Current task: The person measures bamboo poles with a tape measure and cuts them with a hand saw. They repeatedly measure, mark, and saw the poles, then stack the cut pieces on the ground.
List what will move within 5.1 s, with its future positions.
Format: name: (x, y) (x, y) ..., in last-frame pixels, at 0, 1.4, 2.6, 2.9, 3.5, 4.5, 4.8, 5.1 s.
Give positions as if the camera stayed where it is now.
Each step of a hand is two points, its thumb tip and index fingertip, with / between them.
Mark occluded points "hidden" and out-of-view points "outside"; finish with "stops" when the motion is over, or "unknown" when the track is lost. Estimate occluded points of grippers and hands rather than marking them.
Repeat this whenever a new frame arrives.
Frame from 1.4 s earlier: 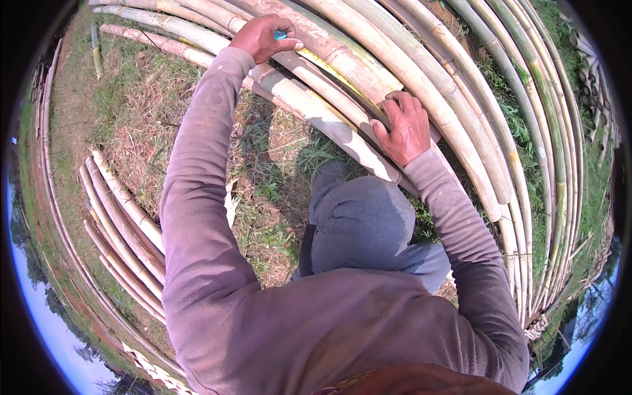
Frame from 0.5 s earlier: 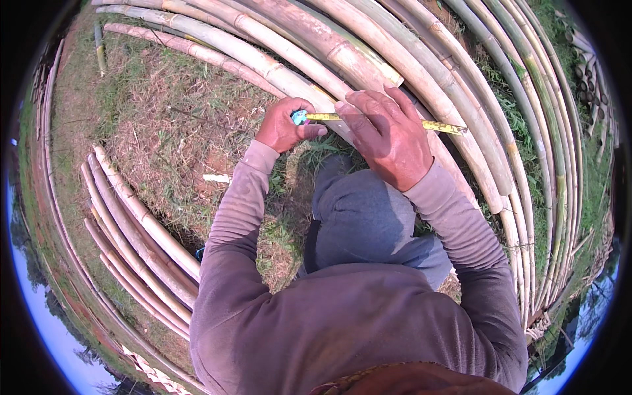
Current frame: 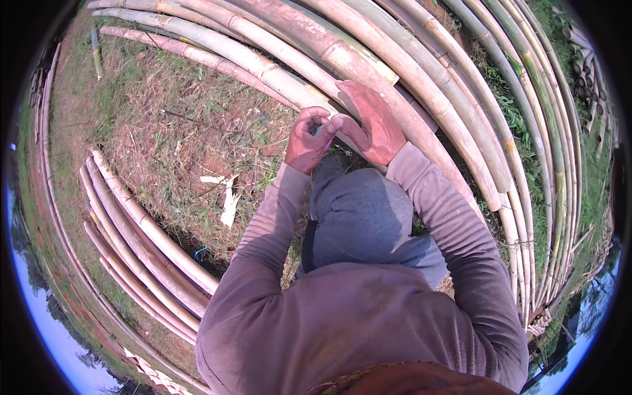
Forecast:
hand saw with orange handle: hidden (408, 300) (474, 319) (492, 278) (493, 277) (495, 270) (477, 287) (509, 262)
thick pale bamboo pole: (321, 42) (498, 240) (501, 224) (502, 223) (499, 212) (505, 226) stops
left hand: (329, 122)/(322, 114) (481, 239)/(497, 223) (485, 224)/(499, 200) (494, 225)/(500, 196) (503, 211)/(491, 191) (489, 223)/(493, 201) stops
right hand: (337, 126)/(350, 89) (422, 298)/(429, 300) (441, 328)/(441, 328) (458, 302)/(464, 300) (461, 306)/(468, 298) (464, 296)/(474, 292) (447, 315)/(459, 310) (478, 289)/(488, 285)

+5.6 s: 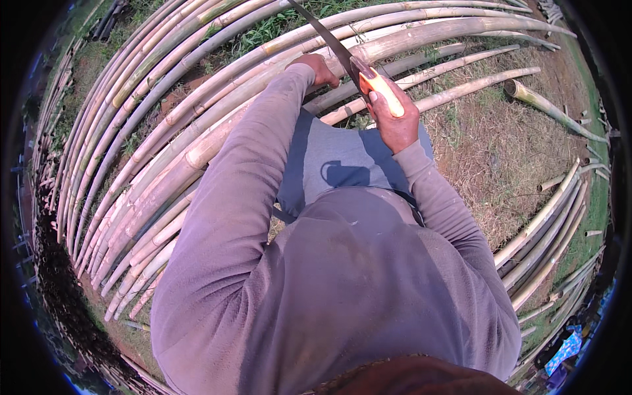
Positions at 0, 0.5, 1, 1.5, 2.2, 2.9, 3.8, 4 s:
hand saw with orange handle: (346, 58) (346, 58) (342, 52) (348, 54) (366, 92) (402, 149) (359, 81) (383, 113)
right hand: (377, 97)/(382, 82) (375, 99)/(382, 81) (370, 89)/(377, 72) (375, 94)/(380, 80) (396, 134)/(401, 115) (428, 196)/(432, 173) (389, 123)/(394, 105) (407, 148)/(412, 129)

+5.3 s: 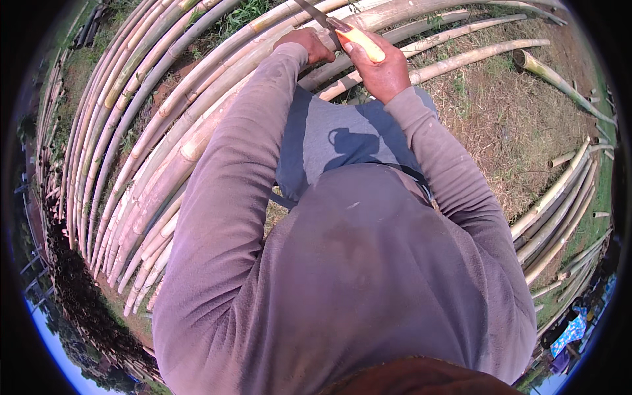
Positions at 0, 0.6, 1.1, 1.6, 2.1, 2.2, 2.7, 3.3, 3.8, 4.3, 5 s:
hand saw with orange handle: (324, 21) (342, 48) (324, 28) (368, 75) (362, 76) (384, 108) (389, 113) (356, 81) (359, 79) (339, 54) (355, 37)
thick pale bamboo pole: (326, 39) (323, 41) (317, 43) (315, 42) (309, 48) (307, 49) (306, 49) (304, 52) (305, 49) (302, 52) (298, 52)
left hand: (332, 58)/(313, 46) (325, 62)/(306, 53) (323, 61)/(305, 41) (311, 63)/(295, 43) (306, 67)/(296, 46) (306, 66)/(295, 56) (306, 66)/(296, 59) (306, 68)/(296, 61) (305, 66)/(300, 67) (302, 69)/(297, 66) (294, 63)/(295, 55)
right hand: (350, 50)/(356, 35) (375, 89)/(379, 69) (348, 66)/(359, 52) (401, 128)/(409, 109) (394, 128)/(399, 113) (410, 160)/(417, 144) (414, 164)/(421, 150) (382, 132)/(390, 121) (384, 132)/(390, 119) (362, 94)/(366, 90) (380, 93)/(384, 86)

